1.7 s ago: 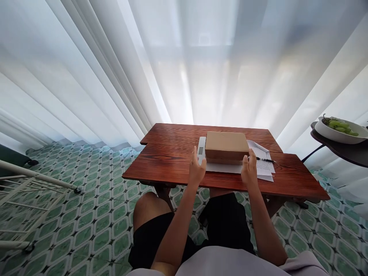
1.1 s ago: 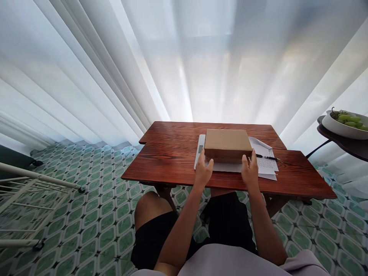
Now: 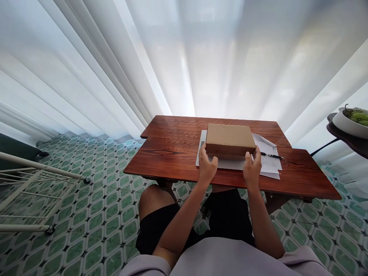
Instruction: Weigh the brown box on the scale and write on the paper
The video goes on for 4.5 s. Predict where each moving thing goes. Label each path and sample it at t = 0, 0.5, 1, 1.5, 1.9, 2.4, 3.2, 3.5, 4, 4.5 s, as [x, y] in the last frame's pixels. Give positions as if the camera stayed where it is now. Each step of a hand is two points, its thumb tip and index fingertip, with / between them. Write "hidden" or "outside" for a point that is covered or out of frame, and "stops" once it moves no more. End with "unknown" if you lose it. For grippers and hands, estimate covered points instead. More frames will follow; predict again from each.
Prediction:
brown cardboard box: [230, 139] [221, 136] [198, 134] [176, 135] [174, 141] [175, 142] [170, 144] stops
black pen: [271, 156] [271, 156] [271, 156] [271, 156] [271, 156] [271, 156] [271, 156] [271, 156] [265, 155] [281, 158]
left hand: [215, 156]/[207, 142] [206, 156]/[197, 141] [183, 157]/[172, 141] [162, 157]/[150, 144] [160, 160]/[149, 148] [161, 162]/[149, 151] [180, 160]/[180, 147] [213, 159]/[224, 149] [264, 178]/[269, 177] [268, 183]/[272, 181]
right hand: [249, 152]/[255, 144] [239, 150]/[246, 140] [216, 147]/[222, 136] [193, 147]/[197, 136] [189, 149]/[193, 140] [190, 151]/[193, 142] [222, 150]/[219, 148] [253, 148]/[252, 146] [267, 154]/[266, 153] [273, 152]/[275, 156]

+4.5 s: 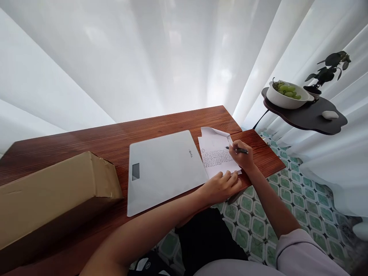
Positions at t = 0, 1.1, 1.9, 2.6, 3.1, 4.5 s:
black pen: [237, 150] [241, 157] [240, 157] [238, 157] [238, 158] [220, 151]
left hand: [233, 186]/[236, 180] [231, 184]/[231, 182] stops
right hand: [229, 146]/[232, 149] [223, 155]/[229, 162] [224, 156]/[230, 163] [224, 156]/[230, 162] [224, 156]/[230, 162] [229, 146]/[231, 144]

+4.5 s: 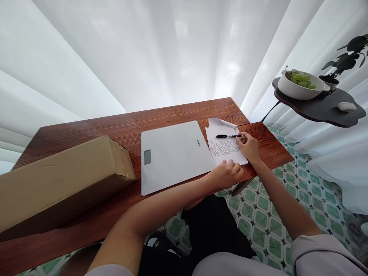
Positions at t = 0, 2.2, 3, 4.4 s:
left hand: [238, 174]/[235, 172] outside [7, 217]/outside outside

